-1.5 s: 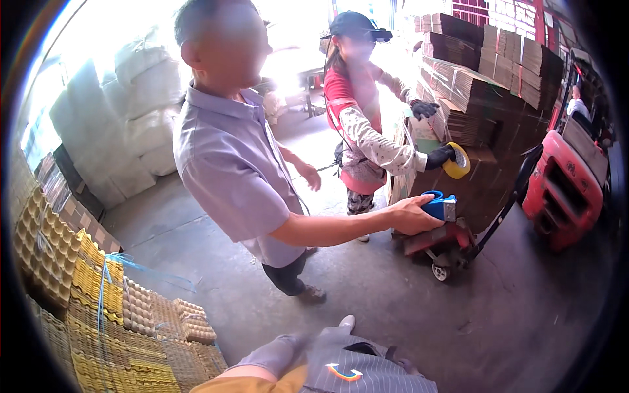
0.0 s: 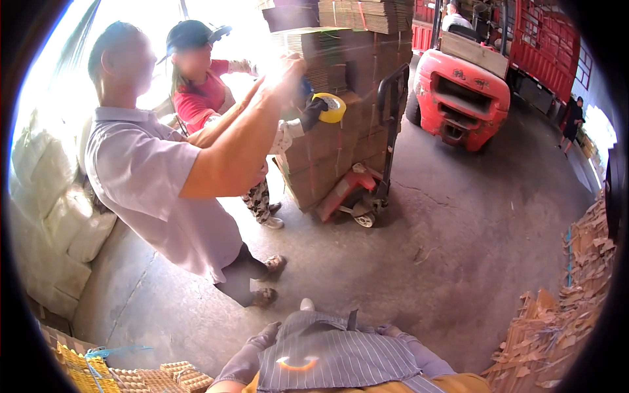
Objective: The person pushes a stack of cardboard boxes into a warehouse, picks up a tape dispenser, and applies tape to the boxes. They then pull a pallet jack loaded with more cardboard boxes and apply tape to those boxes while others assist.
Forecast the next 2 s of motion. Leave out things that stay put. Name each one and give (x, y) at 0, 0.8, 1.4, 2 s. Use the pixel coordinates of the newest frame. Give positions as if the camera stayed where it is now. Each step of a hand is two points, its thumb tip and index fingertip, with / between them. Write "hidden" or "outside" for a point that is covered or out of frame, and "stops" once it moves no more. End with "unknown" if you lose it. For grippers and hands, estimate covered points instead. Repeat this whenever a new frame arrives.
left hand: (280, 325)/(284, 323) (278, 329)/(280, 326) (307, 298)/(306, 287) (380, 138)/(373, 118)
right hand: (374, 330)/(376, 329) (371, 333)/(373, 331) (381, 341)/(383, 338) (395, 300)/(395, 296)

